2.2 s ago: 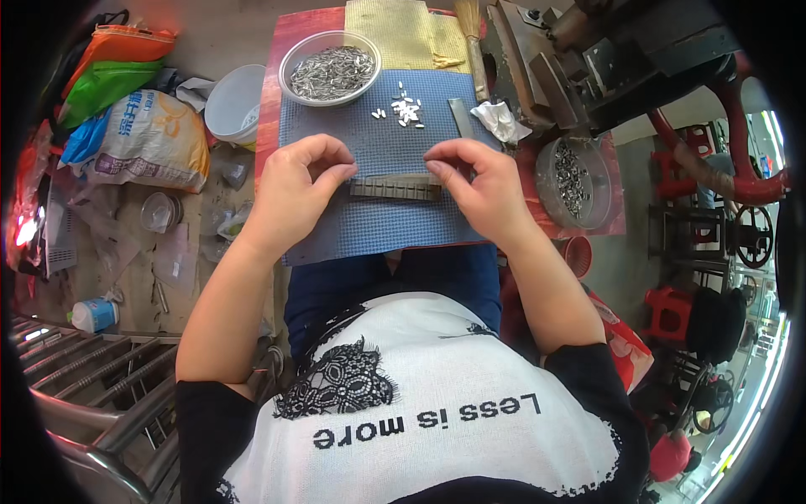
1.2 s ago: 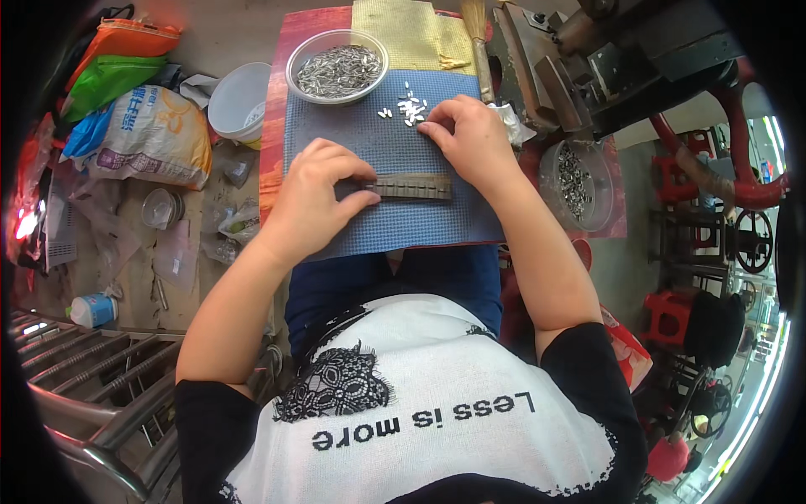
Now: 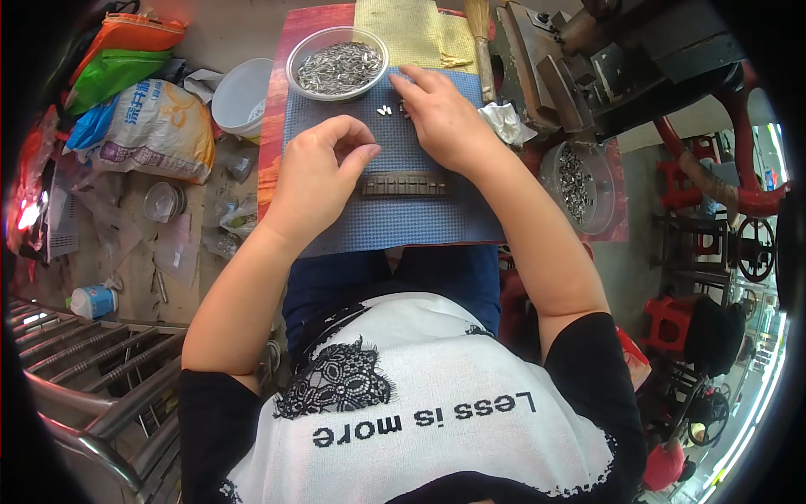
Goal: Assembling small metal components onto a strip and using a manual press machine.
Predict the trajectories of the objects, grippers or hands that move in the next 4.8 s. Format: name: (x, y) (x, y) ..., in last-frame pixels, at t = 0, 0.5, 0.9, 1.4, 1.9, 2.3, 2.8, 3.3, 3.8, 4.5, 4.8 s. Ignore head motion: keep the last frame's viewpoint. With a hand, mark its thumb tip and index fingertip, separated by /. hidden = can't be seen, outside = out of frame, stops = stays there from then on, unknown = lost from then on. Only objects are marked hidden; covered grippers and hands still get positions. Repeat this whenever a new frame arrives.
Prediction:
left hand: (371, 151)/(366, 145) (369, 159)/(364, 153) (371, 186)/(367, 178) (381, 177)/(378, 169) (403, 136)/(400, 130) (387, 171)/(382, 164) (390, 157)/(388, 147) (391, 135)/(387, 127) (398, 179)/(392, 171) (329, 75)/(328, 51) (346, 83)/(350, 58)
right hand: (410, 101)/(398, 78) (396, 116)/(394, 106) (421, 145)/(425, 136) (430, 189)/(433, 179) (428, 150)/(428, 137) (423, 172)/(425, 160) (419, 187)/(412, 175) (424, 194)/(413, 183) (433, 139)/(443, 136) (407, 185)/(430, 171) (412, 158)/(427, 145)

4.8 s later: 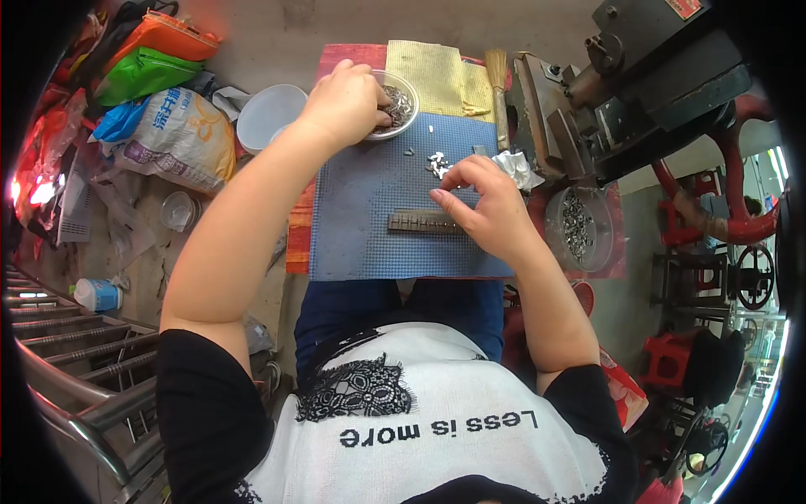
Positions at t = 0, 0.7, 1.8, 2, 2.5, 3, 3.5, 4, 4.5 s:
left hand: (379, 123)/(384, 99) (383, 114)/(387, 105) (375, 108)/(358, 102) (368, 115)/(351, 108) (402, 232)/(385, 211) (403, 229)/(387, 216) stops
right hand: (436, 198)/(450, 187) (376, 106)/(389, 110) (375, 98)/(382, 104) (386, 110)/(393, 120) (394, 210)/(402, 203) (415, 215)/(421, 207) (429, 216)/(435, 208) (459, 223)/(461, 215) (402, 119)/(408, 111)

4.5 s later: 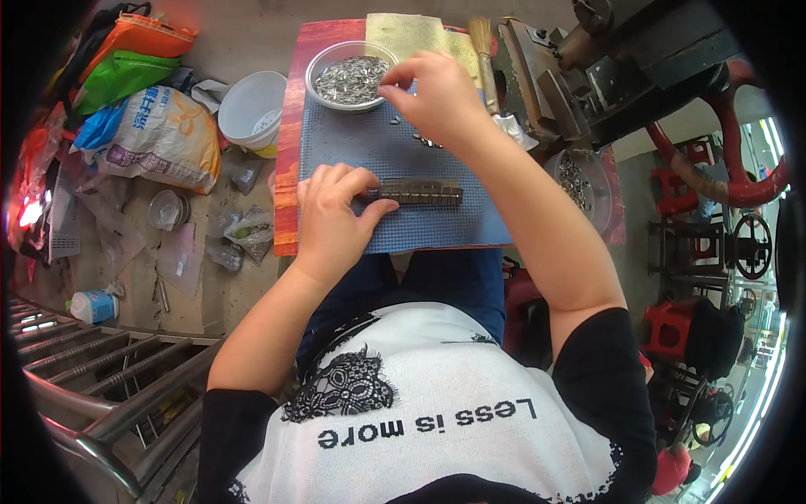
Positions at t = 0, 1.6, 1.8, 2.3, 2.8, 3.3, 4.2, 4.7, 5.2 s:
dark slotted metal jig bar: (419, 195) (419, 195) (419, 195) (419, 195) (417, 196) (477, 169) (580, 97) hidden hidden
flat gray metal cover strip: (467, 134) (467, 134) (458, 142) (441, 157) (417, 190) (475, 164) hidden hidden hidden
left hand: (391, 205)/(374, 192) (390, 204)/(375, 191) (392, 202)/(376, 191) (382, 192)/(371, 181) (383, 188)/(377, 183) (431, 184)/(421, 138) (569, 149)/(543, 48) (570, 150)/(538, 45) (565, 129)/(527, 32)
right hand: (383, 89)/(389, 80) (398, 186)/(397, 179) (425, 161)/(425, 154) (461, 172)/(465, 156) (434, 205)/(431, 185) (475, 187)/(481, 168) (576, 96)/(572, 102) (655, 113)/(665, 124) (748, 171)/(754, 174)

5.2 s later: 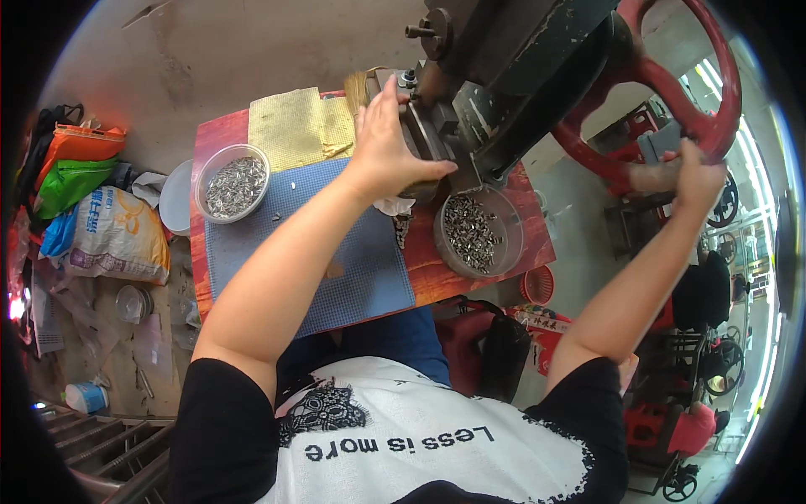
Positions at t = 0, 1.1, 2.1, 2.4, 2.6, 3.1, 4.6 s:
dark slotted metal jig bar: hidden hidden (484, 183) (491, 207) (383, 247) (304, 284) (304, 284)
red press handwheel: (645, 86) (641, 88) (636, 101) stops
left hand: (447, 170)/(389, 79) (452, 196)/(387, 93) (383, 225)/(342, 136) (355, 229)/(326, 159) (299, 195)/(290, 170) (283, 250)/(281, 240) (273, 244)/(273, 237)
right hand: (682, 134)/(692, 134) (650, 145)/(665, 142) (493, 203)/(499, 199) (499, 194)/(471, 203) (378, 266)/(375, 237) (339, 223)/(345, 219) (330, 230)/(334, 222)

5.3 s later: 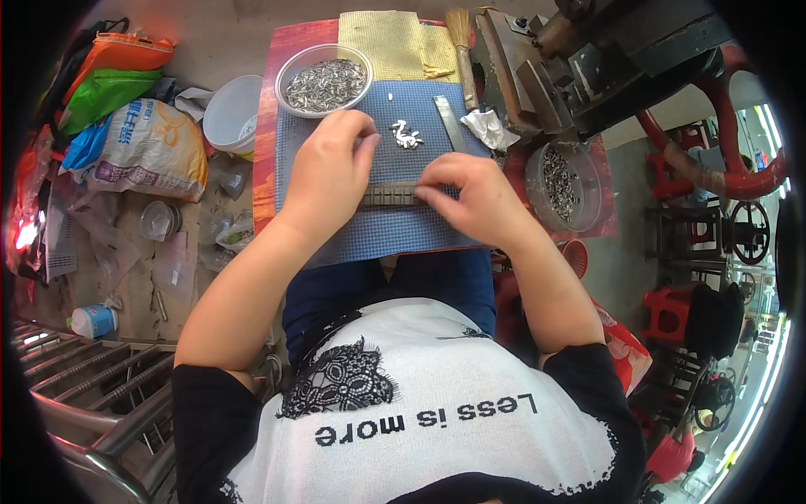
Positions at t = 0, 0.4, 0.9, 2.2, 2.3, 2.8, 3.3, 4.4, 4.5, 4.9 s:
left hand: (373, 137)/(366, 135) (356, 154)/(356, 150) (365, 183)/(363, 177) (398, 140)/(395, 139) (396, 141)/(394, 139) (408, 140)/(410, 130) (387, 139)/(386, 131) (369, 173)/(365, 166) (373, 184)/(370, 176) (370, 197)/(371, 185)
right hand: (424, 186)/(426, 177) (418, 145)/(423, 138) (419, 153)/(420, 143) (411, 199)/(411, 192) (414, 194)/(412, 186) (435, 142)/(438, 136) (405, 199)/(408, 193) (418, 152)/(425, 148) (419, 153)/(427, 149) (418, 159)/(418, 151)

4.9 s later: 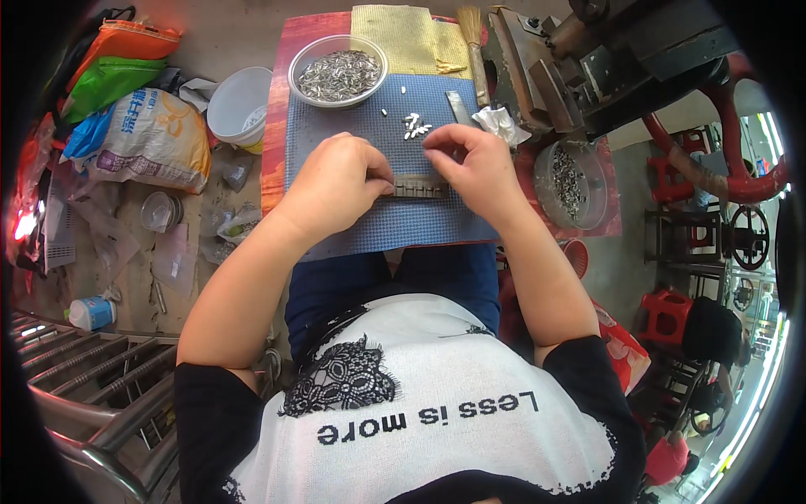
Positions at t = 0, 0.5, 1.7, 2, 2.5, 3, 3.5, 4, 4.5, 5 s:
dark slotted metal jig bar: (411, 190) (392, 189) (404, 187) stops
left hand: (381, 189)/(382, 178) (378, 203)/(374, 180) (353, 81)/(352, 71) (354, 79)/(354, 72) (345, 71)/(353, 61) (349, 71)/(337, 65) (346, 68)/(331, 62) (332, 121)/(320, 106) (380, 195)/(358, 181) (380, 195)/(359, 184)
right hand: (429, 153)/(430, 145) (413, 188)/(408, 180) (407, 100)/(416, 100) (347, 69)/(363, 73) (337, 60)/(357, 68) (338, 55)/(349, 60) (333, 44)/(343, 51) (356, 117)/(367, 120) (368, 177)/(379, 168) (390, 180)/(398, 173)

